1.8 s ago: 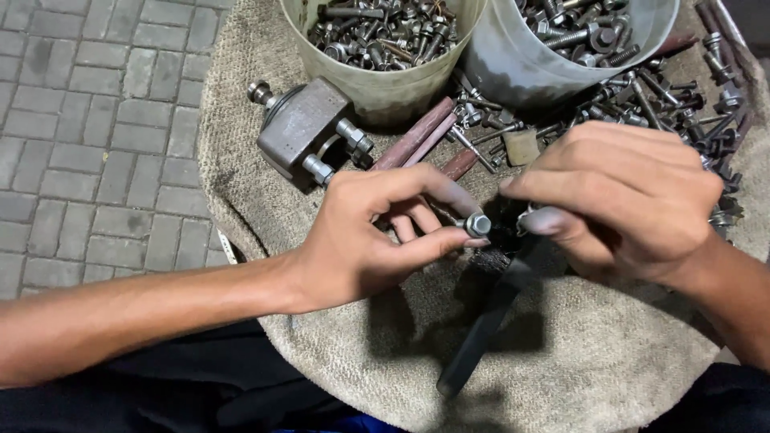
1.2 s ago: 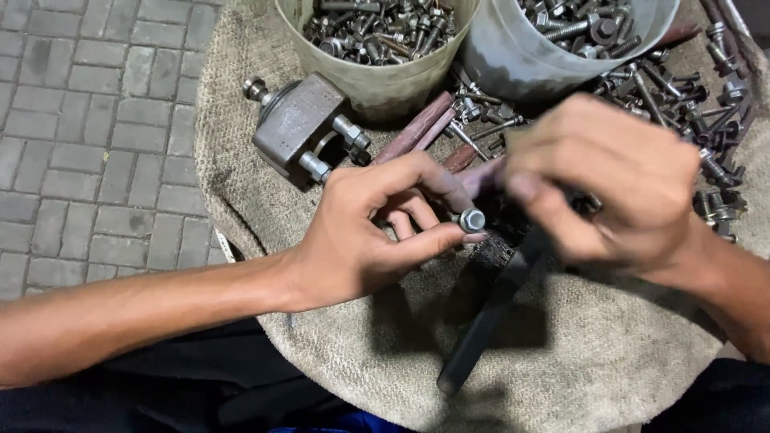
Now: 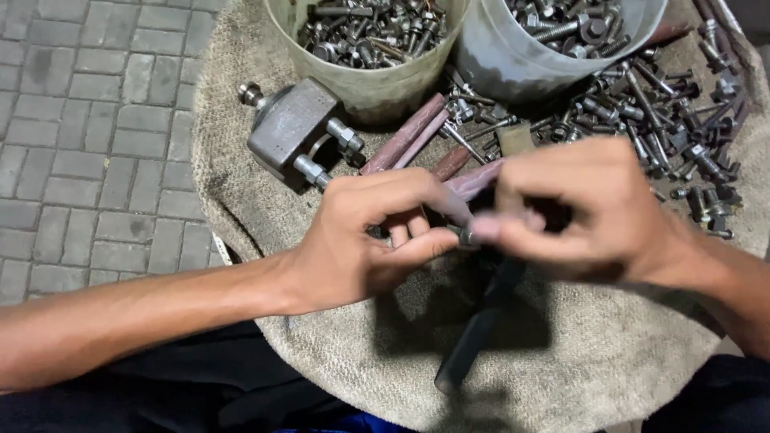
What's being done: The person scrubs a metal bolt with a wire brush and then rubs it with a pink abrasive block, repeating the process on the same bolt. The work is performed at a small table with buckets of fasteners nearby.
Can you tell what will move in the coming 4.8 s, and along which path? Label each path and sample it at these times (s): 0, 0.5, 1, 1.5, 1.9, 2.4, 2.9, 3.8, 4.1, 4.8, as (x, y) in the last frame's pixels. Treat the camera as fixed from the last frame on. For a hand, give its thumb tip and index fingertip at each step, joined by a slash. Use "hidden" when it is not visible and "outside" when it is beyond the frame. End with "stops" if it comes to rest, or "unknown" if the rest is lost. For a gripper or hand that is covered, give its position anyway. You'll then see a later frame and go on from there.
hex flange bolt: (463, 236) (466, 215) (466, 213) (466, 209) (465, 209) (463, 202) (451, 197) (463, 211) (459, 206) (454, 216)
black-handled wire brush: (488, 306) (488, 306) (488, 306) (488, 306) (488, 306) (488, 306) (495, 281) (471, 293) stops
small dark abrasive piece: hidden hidden hidden hidden hidden hidden hidden (507, 155) (482, 187) hidden
left hand: (462, 241)/(464, 219) (465, 235)/(461, 203) (463, 227)/(460, 198) (464, 222)/(458, 192) (462, 223)/(454, 194) (460, 219)/(457, 190) (445, 209)/(442, 182) (457, 224)/(461, 198) (455, 219)/(457, 194) (438, 220)/(451, 200)
right hand: (478, 227)/(525, 238) (481, 239)/(483, 182) (485, 229)/(480, 194) (488, 222)/(487, 189) (488, 218)/(482, 188) (534, 154)/(539, 144) (544, 201)/(544, 186) (514, 179)/(544, 164) (507, 185)/(511, 176) (488, 256)/(488, 243)

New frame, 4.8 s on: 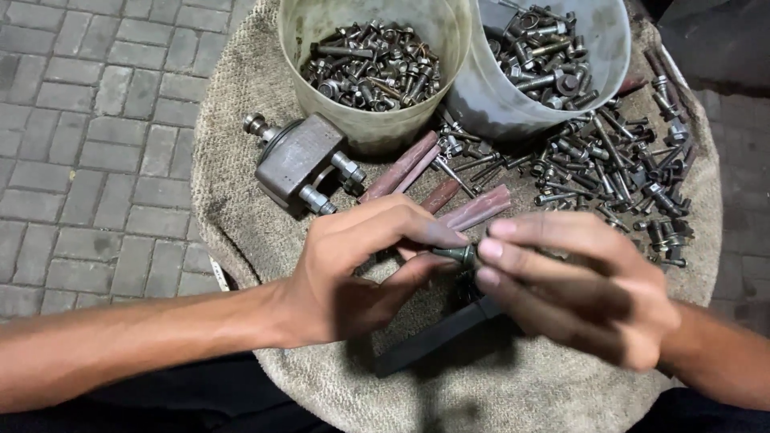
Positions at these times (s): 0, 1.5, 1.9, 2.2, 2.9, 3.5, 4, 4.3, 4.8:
hex flange bolt: (460, 254) (463, 264) (461, 268) (463, 270) (474, 278) (474, 275) (471, 275) (467, 270) (469, 268)
left hand: (444, 257)/(456, 239) (449, 268)/(461, 252) (449, 274)/(459, 256) (454, 275)/(462, 258) (459, 278)/(469, 257) (460, 262)/(470, 255) (454, 266)/(463, 257) (453, 264)/(462, 254) (451, 259)/(462, 254)
right hand: (487, 289)/(488, 277) (466, 274)/(505, 299) (487, 299)/(471, 300) (467, 280)/(530, 310) (501, 238)/(500, 254) (507, 264)/(502, 271) (478, 300)/(480, 306) (499, 312)/(476, 310) (487, 307)/(479, 306)

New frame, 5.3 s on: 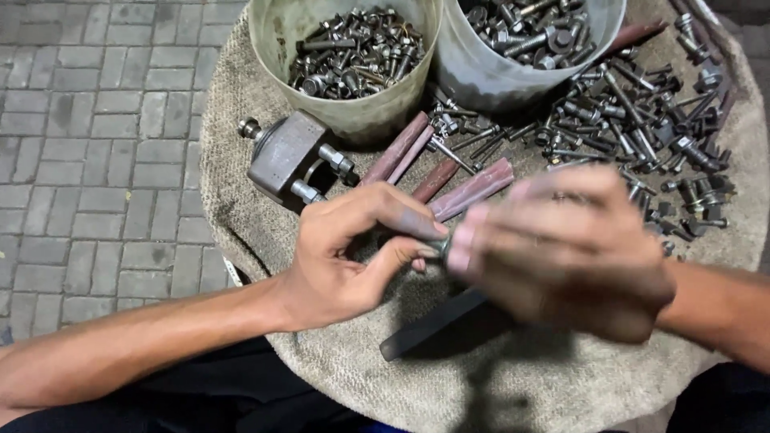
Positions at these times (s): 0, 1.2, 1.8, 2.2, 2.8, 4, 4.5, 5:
left hand: (423, 240)/(436, 232) (441, 252)/(431, 226) (426, 249)/(435, 230) (424, 249)/(434, 235) (429, 248)/(436, 234) (421, 247)/(433, 234) (427, 251)/(437, 234) (429, 253)/(439, 238)
right hand: (478, 272)/(450, 265) (469, 254)/(453, 256) (476, 260)/(452, 258) (461, 291)/(462, 278) (495, 234)/(498, 233) (470, 287)/(442, 285) (451, 284)/(449, 281) (451, 274)/(456, 279)

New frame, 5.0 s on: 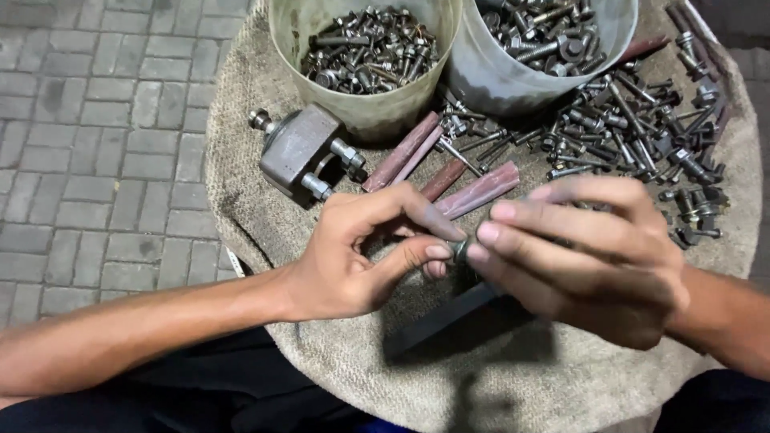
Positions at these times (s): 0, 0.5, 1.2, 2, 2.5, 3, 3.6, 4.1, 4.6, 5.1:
left hand: (447, 250)/(456, 236) (448, 253)/(457, 241) (445, 249)/(455, 236) (449, 259)/(441, 251) (450, 259)/(438, 259) (448, 260)/(439, 256) (456, 262)/(446, 250) (458, 248)/(464, 235) stops
right hand: (464, 273)/(472, 277) (492, 268)/(472, 266) (497, 278)/(470, 275) (478, 293)/(464, 302) (475, 287)/(470, 283) (491, 273)/(471, 276) (489, 257)/(489, 252) (473, 254)/(477, 236) (479, 280)/(464, 276) (490, 284)/(461, 259)

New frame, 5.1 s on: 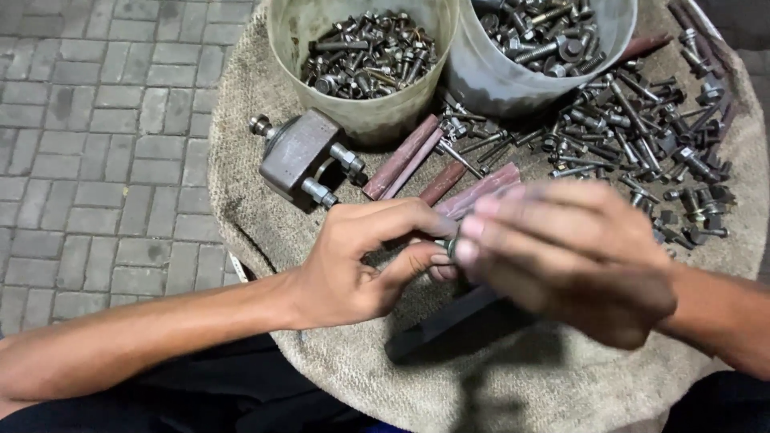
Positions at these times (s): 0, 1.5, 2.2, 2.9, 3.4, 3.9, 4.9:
left hand: (442, 252)/(457, 241) (448, 259)/(459, 239) (443, 262)/(453, 243) (441, 261)/(453, 245) (445, 256)/(454, 244) (451, 262)/(445, 249) (448, 265)/(445, 262)
right hand: (488, 286)/(459, 261) (501, 234)/(487, 233) (481, 295)/(478, 274) (457, 272)/(457, 283) (478, 294)/(460, 282) (486, 301)/(454, 283) (462, 292)/(461, 273)

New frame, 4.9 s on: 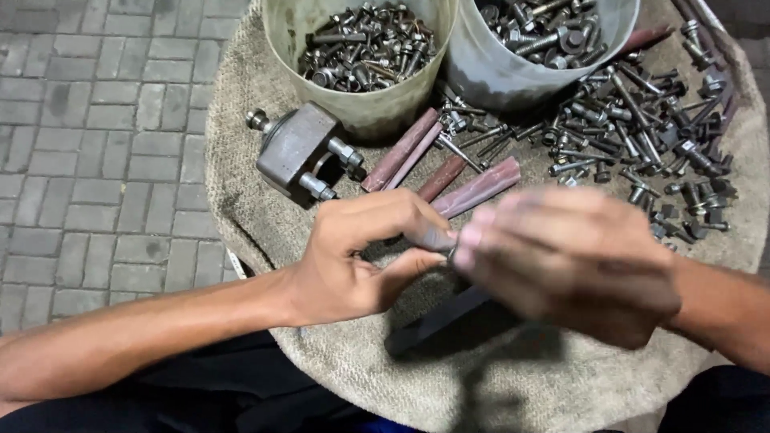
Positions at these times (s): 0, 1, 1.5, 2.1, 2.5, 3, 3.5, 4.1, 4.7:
hex flange bolt: (451, 253) (448, 249) (448, 255) (447, 245) (446, 246) (444, 248) (443, 240) (445, 236) (448, 229)
small dark abrasive piece: hidden hidden hidden hidden (468, 235) hidden hidden (487, 201) (471, 218)
left hand: (447, 259)/(444, 256) (445, 252)/(430, 250) (444, 253)/(433, 254) (441, 246)/(430, 242) (444, 244)/(431, 238) (437, 239)/(422, 243) (438, 244)/(424, 247) (440, 240)/(455, 224) (449, 250)/(450, 224)
right hand: (461, 286)/(460, 268) (483, 280)/(459, 264) (459, 279)/(450, 285) (480, 265)/(478, 235) (492, 251)/(477, 231) (475, 285)/(452, 268) (474, 275)/(458, 266) (508, 224)/(489, 219) (503, 239)/(480, 222)

